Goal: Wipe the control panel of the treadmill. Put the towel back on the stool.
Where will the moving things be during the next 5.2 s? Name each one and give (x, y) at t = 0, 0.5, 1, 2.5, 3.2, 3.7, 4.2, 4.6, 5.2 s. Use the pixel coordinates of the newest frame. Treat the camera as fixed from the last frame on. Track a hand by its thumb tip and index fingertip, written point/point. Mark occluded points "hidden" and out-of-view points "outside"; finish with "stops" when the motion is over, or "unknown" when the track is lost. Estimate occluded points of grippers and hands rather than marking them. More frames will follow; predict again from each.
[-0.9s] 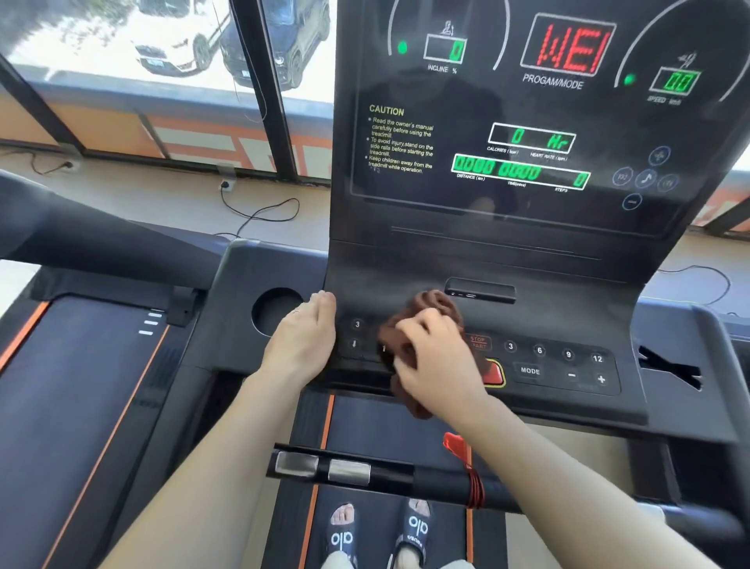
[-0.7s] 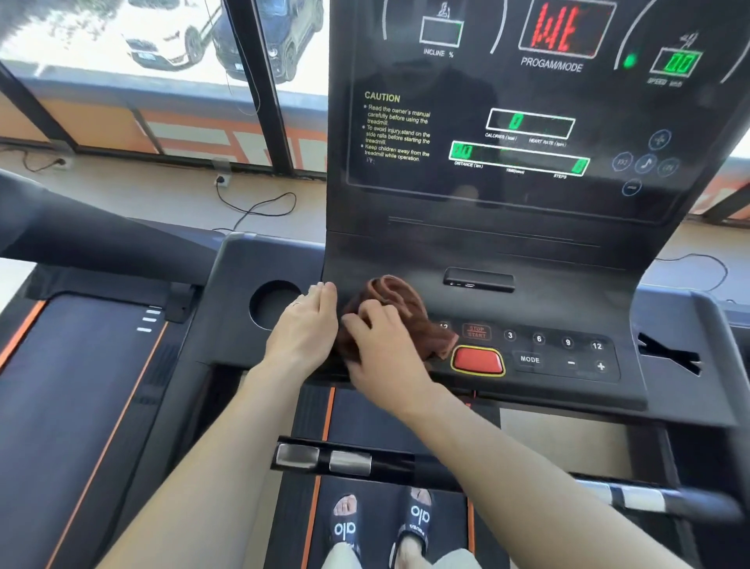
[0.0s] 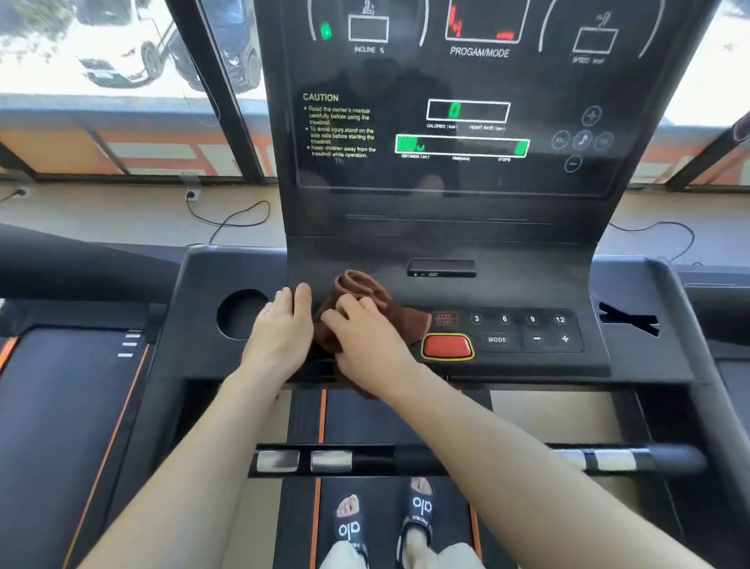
brown towel: (367, 317) (569, 331) (610, 319) (548, 322) (411, 291) (362, 294) (294, 315) (216, 366) outside
left hand: (298, 298)/(304, 312) (373, 290)/(335, 268) (430, 300)/(403, 278) (413, 305)/(401, 299) (400, 268)/(396, 269) (346, 249)/(346, 262) (288, 247)/(298, 267) (203, 342)/(207, 329) outside
right hand: (347, 346)/(337, 321) (523, 313)/(526, 303) (581, 305)/(582, 298) (504, 314)/(502, 298) (436, 240)/(422, 232) (386, 256)/(398, 265) (288, 270)/(294, 285) (239, 356)/(234, 333) outside

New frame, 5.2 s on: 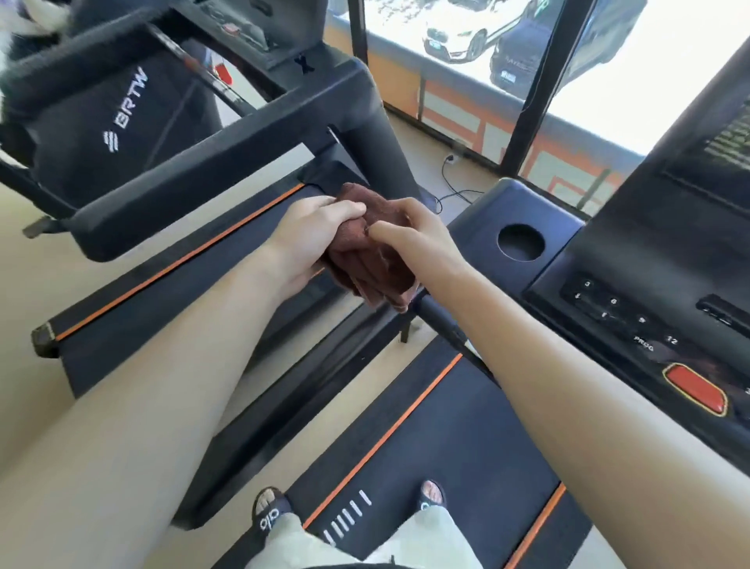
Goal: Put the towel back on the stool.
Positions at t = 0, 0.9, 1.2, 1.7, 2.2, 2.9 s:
brown towel: (369, 250) (134, 297) (181, 280) (259, 296) (262, 292) (377, 261)
left hand: (359, 207)/(365, 218) (103, 280)/(126, 281) (156, 262)/(176, 259) (247, 277)/(253, 278) (264, 272)/(270, 271) (380, 244)/(382, 246)
right hand: (369, 226)/(374, 214) (124, 280)/(149, 278) (170, 266)/(190, 265) (250, 275)/(265, 279) (261, 276)/(267, 284) (385, 253)/(391, 259)

